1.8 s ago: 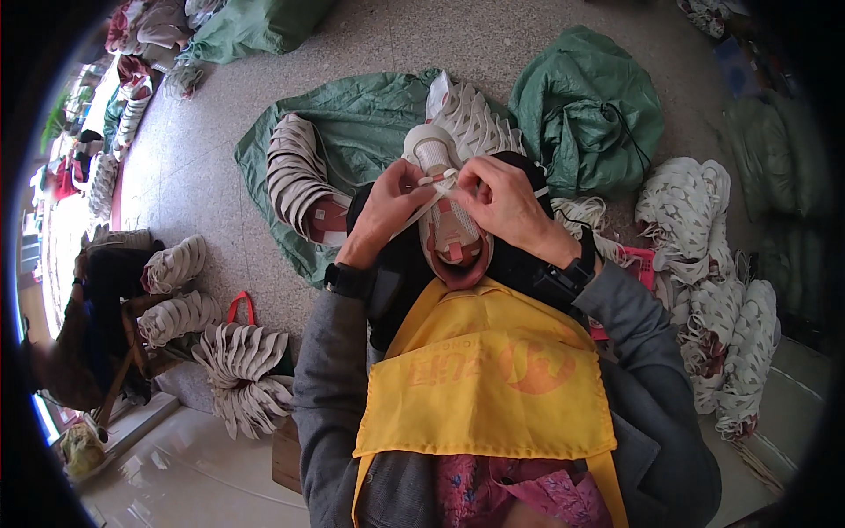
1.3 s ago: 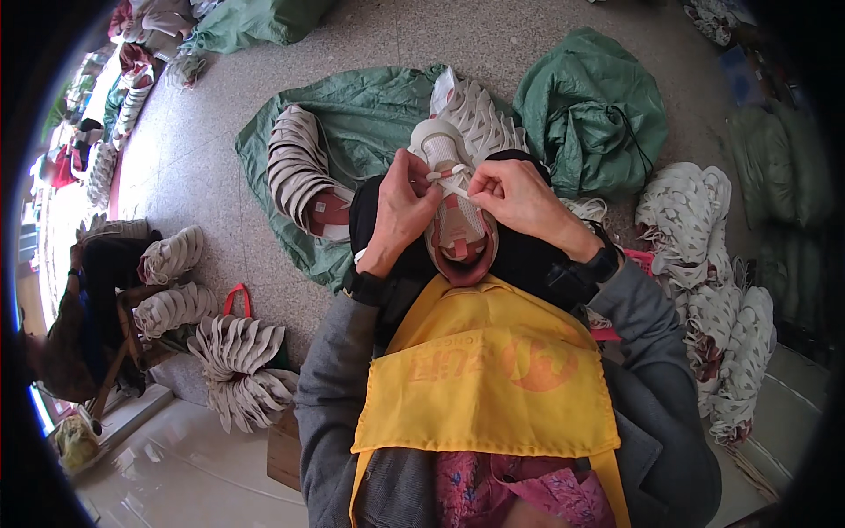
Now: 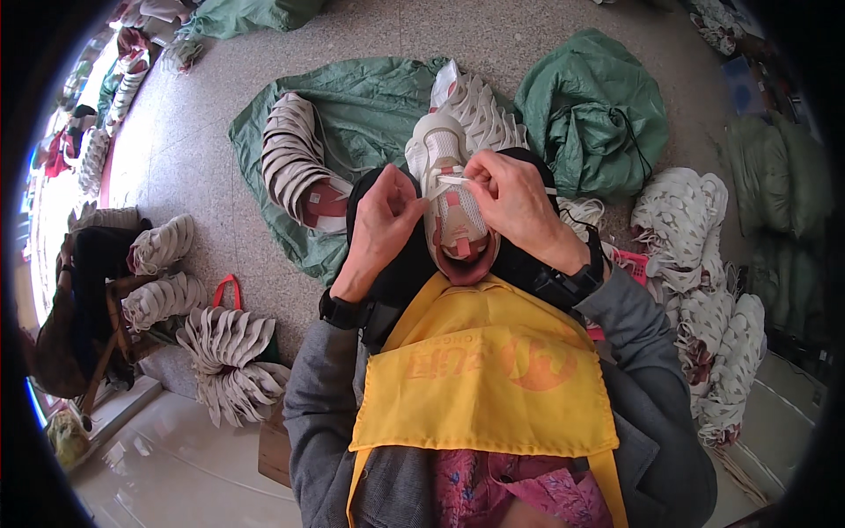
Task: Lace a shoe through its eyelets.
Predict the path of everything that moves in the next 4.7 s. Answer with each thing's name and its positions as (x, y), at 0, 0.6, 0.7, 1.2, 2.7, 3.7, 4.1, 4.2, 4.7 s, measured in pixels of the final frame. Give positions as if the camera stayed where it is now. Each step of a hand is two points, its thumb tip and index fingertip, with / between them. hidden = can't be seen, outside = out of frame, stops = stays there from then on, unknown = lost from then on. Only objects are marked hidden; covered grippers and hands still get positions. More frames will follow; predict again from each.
left hand: (423, 202)/(406, 197) (422, 186)/(407, 182) (423, 189)/(411, 184) (419, 193)/(412, 189) (164, 284)/(167, 288) (278, 259)/(278, 265) (404, 220)/(397, 217) (406, 207)/(400, 204) (411, 191)/(403, 190)
right hand: (468, 182)/(477, 175) (449, 168)/(451, 160) (459, 169)/(458, 164) (488, 189)/(484, 183) (680, 210)/(679, 204) (620, 188)/(610, 184) (491, 188)/(493, 185) (487, 176)/(487, 173) (478, 171)/(473, 165)

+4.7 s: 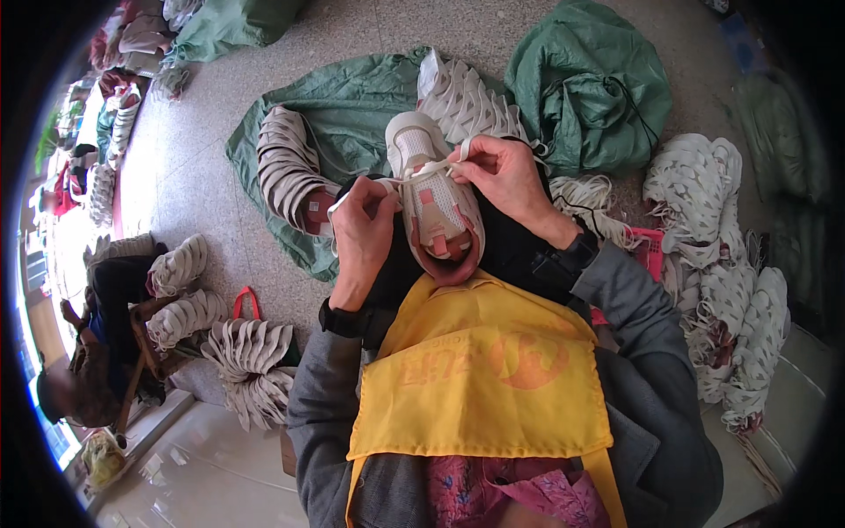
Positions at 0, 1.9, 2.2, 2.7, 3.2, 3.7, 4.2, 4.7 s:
left hand: (392, 194)/(385, 195) (405, 180)/(399, 180) (402, 182)/(391, 181) (415, 184)/(398, 184) (442, 182)/(406, 176) (444, 185)/(409, 174) (429, 194)/(407, 180) (417, 198)/(407, 181)
right hand: (458, 165)/(452, 160) (455, 168)/(459, 160) (456, 166)/(465, 155) (453, 188)/(460, 169) (467, 171)/(463, 162) (465, 175)/(463, 167) (468, 177)/(460, 169) (437, 222)/(433, 214)

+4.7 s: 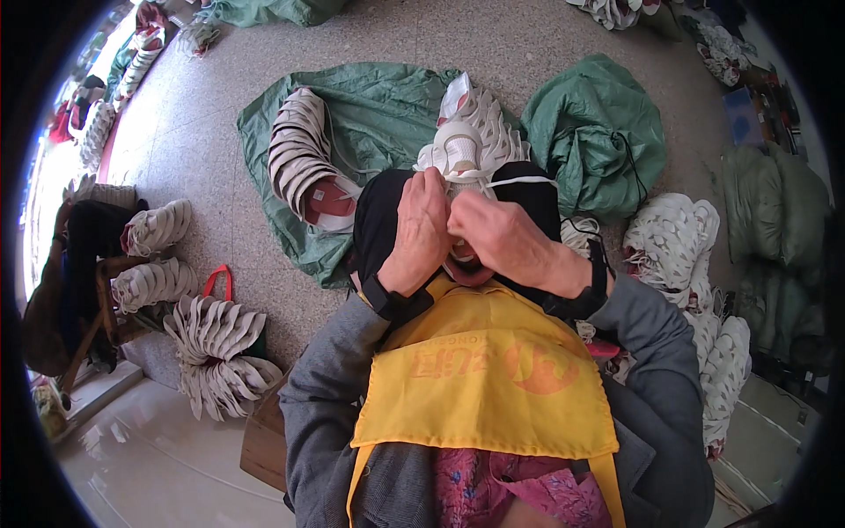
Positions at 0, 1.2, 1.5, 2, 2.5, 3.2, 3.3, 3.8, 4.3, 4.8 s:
white flat shoelace: (467, 182) (450, 178) (469, 179) (461, 176) (465, 182) stops
left hand: (444, 203)/(440, 184) (439, 194)/(436, 177) (443, 189)/(442, 176) (448, 178)/(443, 175) (471, 191)/(460, 184) (187, 235)/(188, 235) (183, 250)/(185, 251) (424, 195)/(417, 181) (415, 172)/(409, 168) (434, 184)/(430, 189)
right hand: (465, 227)/(466, 218) (459, 182)/(463, 182) (492, 183)/(501, 186) (467, 163)/(470, 165) (459, 159)/(462, 169) (639, 192)/(646, 200) (666, 202)/(668, 209) (520, 192)/(515, 187) (499, 193)/(501, 191) (501, 192)/(506, 197)

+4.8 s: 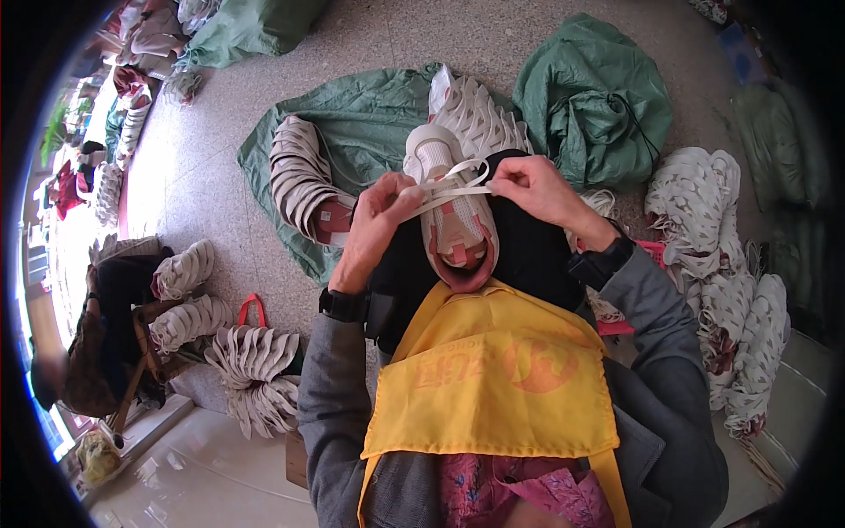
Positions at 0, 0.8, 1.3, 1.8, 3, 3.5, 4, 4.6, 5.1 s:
left hand: (417, 193)/(415, 199) (438, 205)/(424, 194) (439, 205)/(425, 203) (441, 207)/(425, 206) (371, 246)/(357, 246) (396, 227)/(388, 228) (384, 214)/(377, 215) (363, 238)/(357, 240) (324, 256)/(320, 256)
right hand: (490, 186)/(497, 189) (582, 196)/(586, 203) (470, 168)/(466, 151) (477, 189)/(486, 182) (470, 196)/(475, 178) (490, 198)/(490, 185) (460, 190)/(467, 179) (533, 195)/(535, 189) (601, 192)/(598, 186)

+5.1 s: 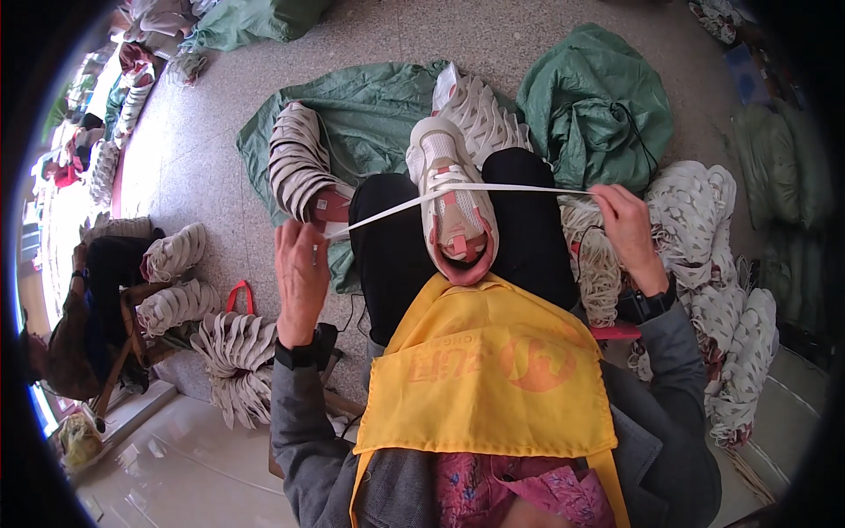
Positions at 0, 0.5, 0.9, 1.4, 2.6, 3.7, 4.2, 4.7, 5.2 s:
left hand: (320, 242)/(316, 241) (229, 275)/(225, 278) (207, 279)/(204, 285) (199, 285)/(194, 287) (373, 248)/(362, 250) (416, 224)/(402, 227) (419, 211)/(400, 214) (419, 190)/(405, 198) (417, 197)/(405, 204)
right hand: (600, 196)/(597, 189) (646, 201)/(643, 195) (665, 201)/(659, 193) (666, 205)/(663, 203) (508, 197)/(495, 195) (477, 187)/(478, 178) stops

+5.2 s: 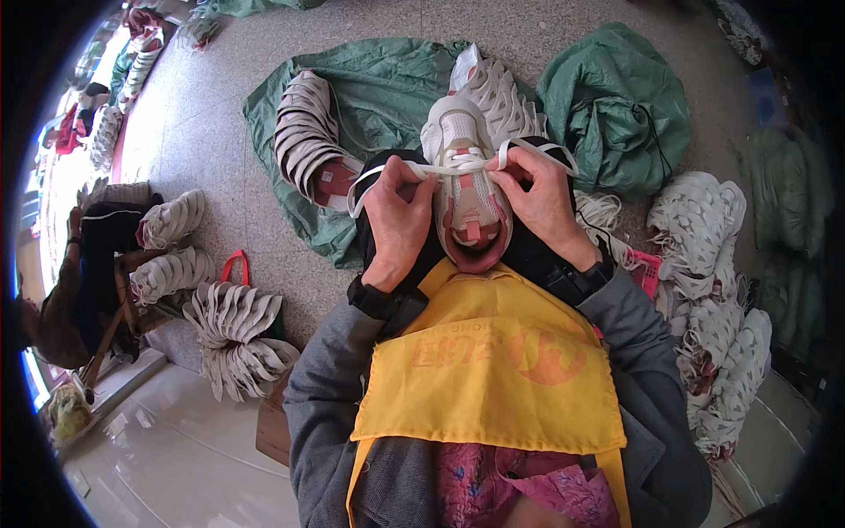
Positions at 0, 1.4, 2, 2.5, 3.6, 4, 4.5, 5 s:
white flat shoelace: (463, 166) (467, 164) (468, 162) (468, 160) (444, 163) (446, 163) (465, 161) (462, 154)
left hand: (430, 177)/(417, 183) (447, 191)/(433, 182) (449, 193)/(437, 176) (443, 196)/(442, 175) (446, 190)/(438, 177) (443, 186)/(439, 175) (460, 187)/(449, 178) (480, 181)/(466, 175)
right hand: (497, 171)/(497, 166) (503, 179)/(503, 171) (504, 179)/(508, 171) (507, 183)/(502, 174) (457, 183)/(460, 174) (455, 182)/(460, 175) (483, 167)/(489, 167) (471, 147)/(473, 150)

